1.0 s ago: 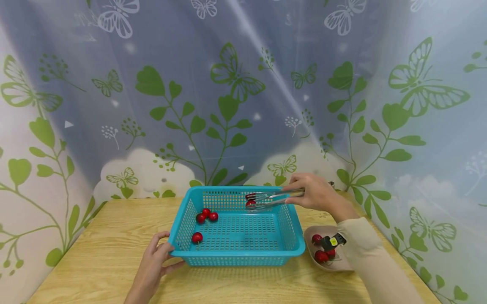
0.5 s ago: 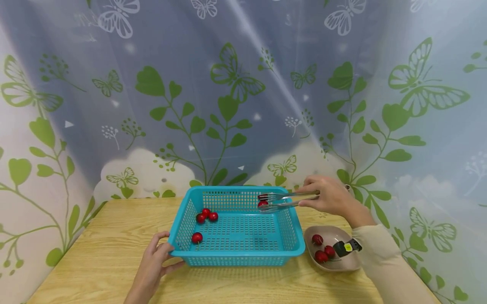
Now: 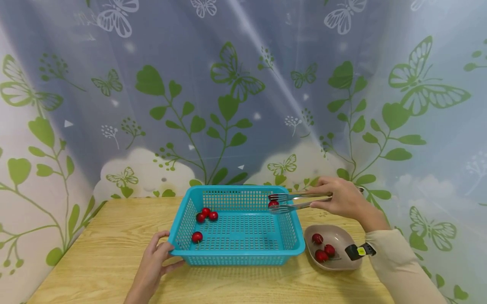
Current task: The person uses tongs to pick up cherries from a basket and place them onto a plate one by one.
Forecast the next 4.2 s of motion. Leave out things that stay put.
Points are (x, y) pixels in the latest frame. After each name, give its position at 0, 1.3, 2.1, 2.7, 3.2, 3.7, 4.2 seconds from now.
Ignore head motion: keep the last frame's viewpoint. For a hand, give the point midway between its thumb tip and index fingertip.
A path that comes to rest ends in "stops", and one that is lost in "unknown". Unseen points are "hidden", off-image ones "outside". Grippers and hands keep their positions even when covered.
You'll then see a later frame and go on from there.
metal tongs: (304, 200) (342, 213) (358, 226) (358, 229) (359, 232) (359, 233) (362, 236)
red cherry: (273, 205) (309, 214) (325, 228) (324, 232) (325, 235) (326, 237) (329, 239)
right hand: (306, 198) (341, 211) (355, 222) (354, 226) (354, 228) (355, 230) (357, 233)

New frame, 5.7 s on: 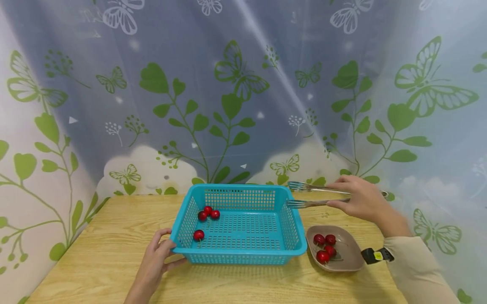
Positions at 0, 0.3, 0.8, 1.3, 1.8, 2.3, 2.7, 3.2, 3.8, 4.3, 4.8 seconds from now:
metal tongs: (329, 196) (305, 195) (283, 195) (266, 197) (251, 201) (236, 204) (226, 210) (220, 215) (223, 214) (226, 210) (240, 205)
red cherry: (199, 235) (199, 235) (199, 235) (199, 235) (199, 235) (199, 235) (199, 235) (199, 236) (202, 233) (204, 228) (211, 220)
right hand: (323, 195) (301, 193) (280, 193) (266, 195) (252, 198) (237, 201) (229, 206) (222, 213) (225, 213) (228, 209) (241, 203)

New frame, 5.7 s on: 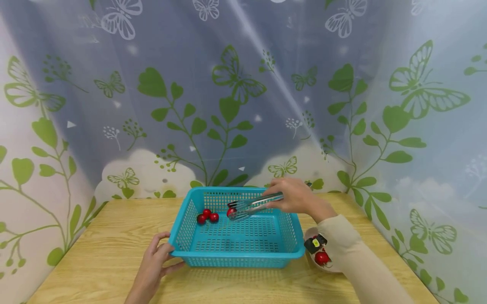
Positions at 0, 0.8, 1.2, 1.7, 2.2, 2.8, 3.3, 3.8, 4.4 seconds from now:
metal tongs: (261, 203) (279, 199) (286, 200) (302, 201) (322, 204) (340, 210) (357, 218) (370, 231) (373, 237)
red cherry: (231, 213) (247, 207) (251, 207) (268, 206) (284, 208) (302, 212) (317, 220) (332, 236) (338, 250)
right hand: (263, 201) (281, 197) (285, 198) (302, 198) (319, 202) (337, 207) (352, 215) (361, 228) (364, 234)

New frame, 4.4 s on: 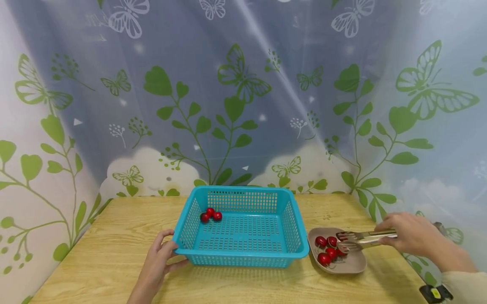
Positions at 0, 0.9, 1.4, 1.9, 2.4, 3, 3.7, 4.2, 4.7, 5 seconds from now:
metal tongs: (377, 238) (291, 192) (255, 195) (241, 200) (233, 205) (235, 203) (247, 198) (257, 199) (270, 201) (286, 200)
red cherry: (218, 216) (218, 216) (218, 216) (218, 216) (215, 215) (214, 212) (219, 207) (225, 206) (238, 205) (251, 203)
right hand: (369, 235) (290, 190) (257, 192) (242, 197) (236, 203) (238, 201) (248, 196) (258, 198) (274, 199) (288, 197)

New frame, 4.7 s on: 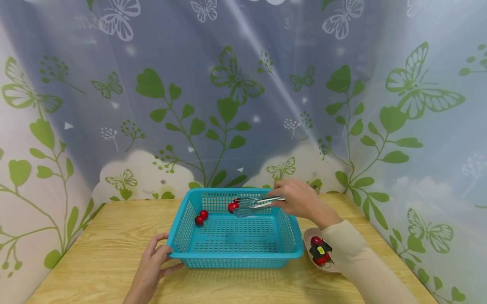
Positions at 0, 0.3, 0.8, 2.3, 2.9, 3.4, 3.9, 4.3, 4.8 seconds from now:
metal tongs: (265, 202) (280, 200) (304, 200) (371, 222) (371, 233) (368, 235) (363, 224) (342, 206) (302, 196)
red cherry: (233, 207) (245, 204) (268, 202) (331, 227) (336, 241) (336, 243) (338, 252) stops
right hand: (269, 200) (282, 198) (306, 197) (363, 221) (363, 231) (359, 232) (352, 221) (336, 205) (299, 196)

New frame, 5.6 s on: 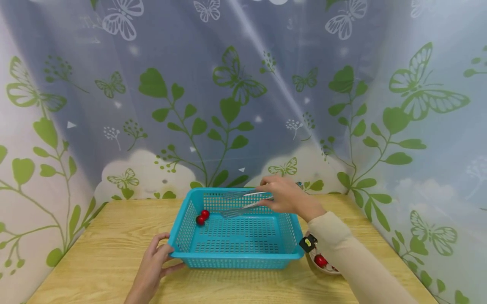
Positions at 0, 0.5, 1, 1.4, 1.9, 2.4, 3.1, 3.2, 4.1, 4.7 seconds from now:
metal tongs: (256, 198) (237, 202) (226, 206) (222, 208) (225, 210) (233, 203) (259, 197) (265, 198) (315, 205) (350, 219)
dark red cherry: (200, 220) (200, 220) (200, 220) (201, 220) (201, 218) (207, 208) (230, 200) (236, 198) (281, 202) (311, 211)
right hand: (256, 195) (240, 199) (228, 202) (225, 206) (228, 207) (236, 201) (262, 196) (268, 195) (317, 203) (348, 217)

